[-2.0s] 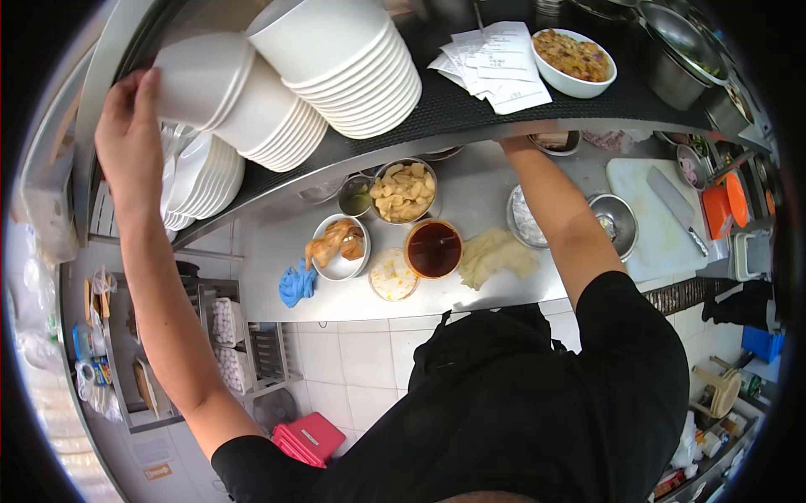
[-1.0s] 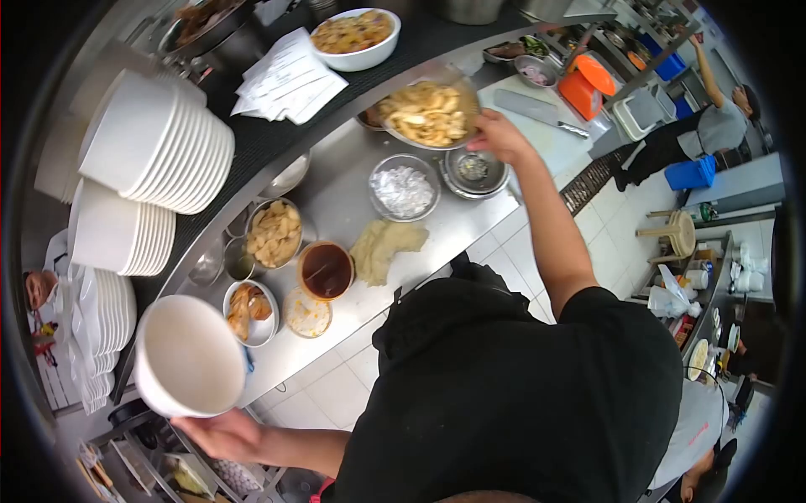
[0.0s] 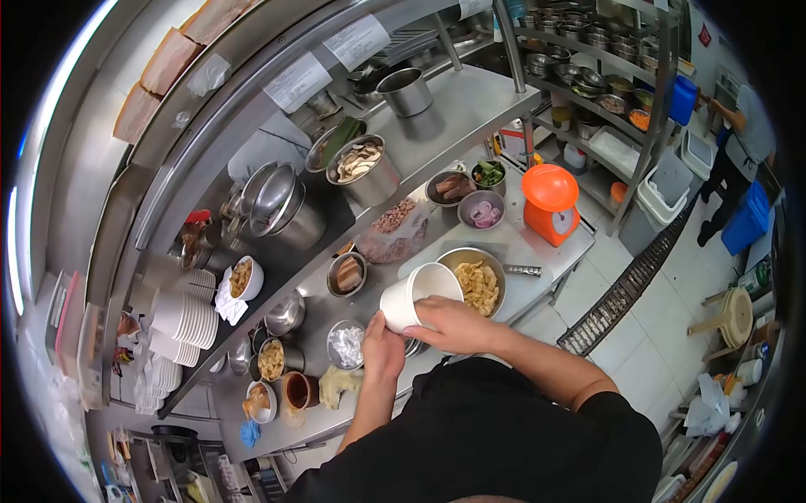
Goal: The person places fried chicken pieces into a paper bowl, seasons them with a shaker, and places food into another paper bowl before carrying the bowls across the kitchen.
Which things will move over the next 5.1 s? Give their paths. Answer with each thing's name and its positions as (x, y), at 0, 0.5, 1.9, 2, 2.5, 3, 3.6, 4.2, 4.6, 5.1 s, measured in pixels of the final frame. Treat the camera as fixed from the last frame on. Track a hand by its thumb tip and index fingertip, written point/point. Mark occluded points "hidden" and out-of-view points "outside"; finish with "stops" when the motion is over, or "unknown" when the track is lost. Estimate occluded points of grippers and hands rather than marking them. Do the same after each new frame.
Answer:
white paper bowl: (405, 304) (336, 333) (387, 321) (385, 321) (399, 325) (367, 316) (430, 305) (447, 287) stops
white paper bowl: (428, 294) (430, 230) (524, 227) stops
steel colander bowl: (471, 282) (471, 282) (453, 287) (453, 287) (443, 283) (462, 288) (461, 228) (446, 231) (443, 241) (441, 240)
fried chicken pieces: (476, 287) (476, 287) (457, 290) (458, 291) (448, 286) (466, 290) (464, 230) (446, 239) (441, 244) (442, 275)
left hand: (377, 313)/(387, 303) (306, 351)/(319, 335) (355, 325)/(369, 314) (352, 324)/(366, 314) (366, 321)/(374, 313) (346, 321)/(351, 320) (408, 303)/(411, 297) (415, 274)/(412, 268) (400, 259)/(415, 256) (401, 263)/(413, 258)
right hand: (411, 326)/(415, 316) (437, 260)/(443, 261) (478, 276)/(485, 275) (480, 277)/(488, 279) (418, 314)/(424, 308) (498, 291)/(505, 300) (497, 245)/(495, 255) (477, 250)/(480, 250) (472, 255)/(476, 256) (469, 253)/(472, 248)

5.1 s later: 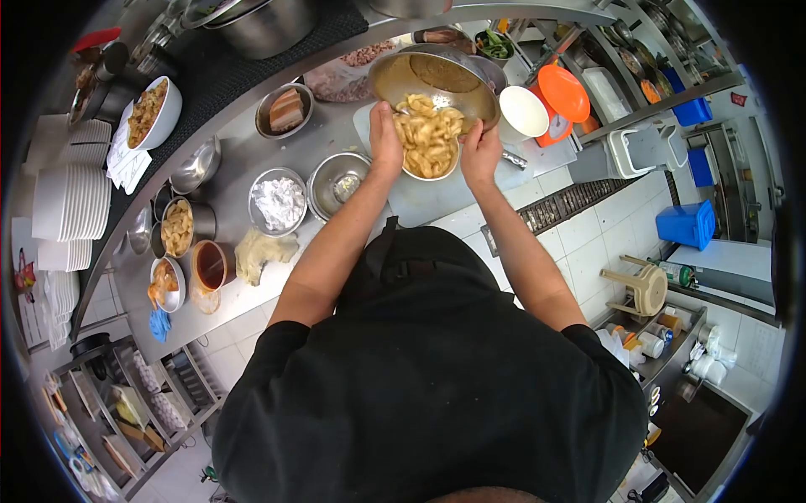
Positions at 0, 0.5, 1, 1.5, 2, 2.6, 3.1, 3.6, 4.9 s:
white paper bowl: (523, 113) (523, 113) (523, 113) (523, 113) (523, 113) (523, 113) (523, 113) (533, 121) (90, 325)
steel colander bowl: (435, 93) (455, 85) (463, 83) (213, 154) (190, 167) stops
small fried food scrap: hidden hidden hidden hidden hidden (347, 156) (366, 132) (381, 113) hidden
left hand: (381, 106)/(391, 104) (403, 113)/(404, 103) (387, 155)/(367, 129) (247, 284)/(225, 273) (180, 342)/(168, 339) (170, 287)/(161, 277) (355, 151)/(355, 132) (376, 127)/(381, 113) (109, 342)/(62, 354)
right hand: (476, 120)/(477, 115) (497, 124)/(493, 121) (489, 126)/(481, 131) (230, 151)/(238, 150) (182, 149)/(174, 137) (250, 128)/(262, 120) (496, 148)/(500, 147) (536, 140)/(541, 136) (100, 324)/(70, 300)

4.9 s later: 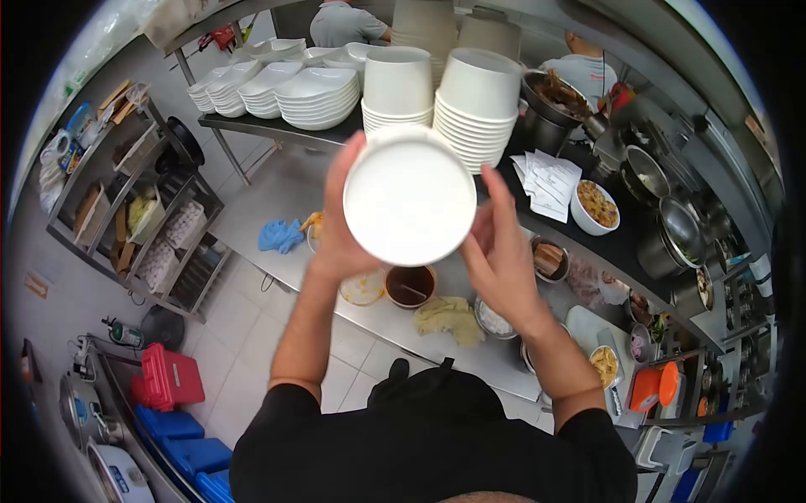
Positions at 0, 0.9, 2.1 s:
white paper bowl: (409, 199) (403, 64) hidden
left hand: (423, 246)/(359, 140) (374, 51)/(353, 36) (603, 385)/(618, 366)
right hand: (463, 235)/(485, 178) (493, 276)/(493, 262) (595, 383)/(590, 387)

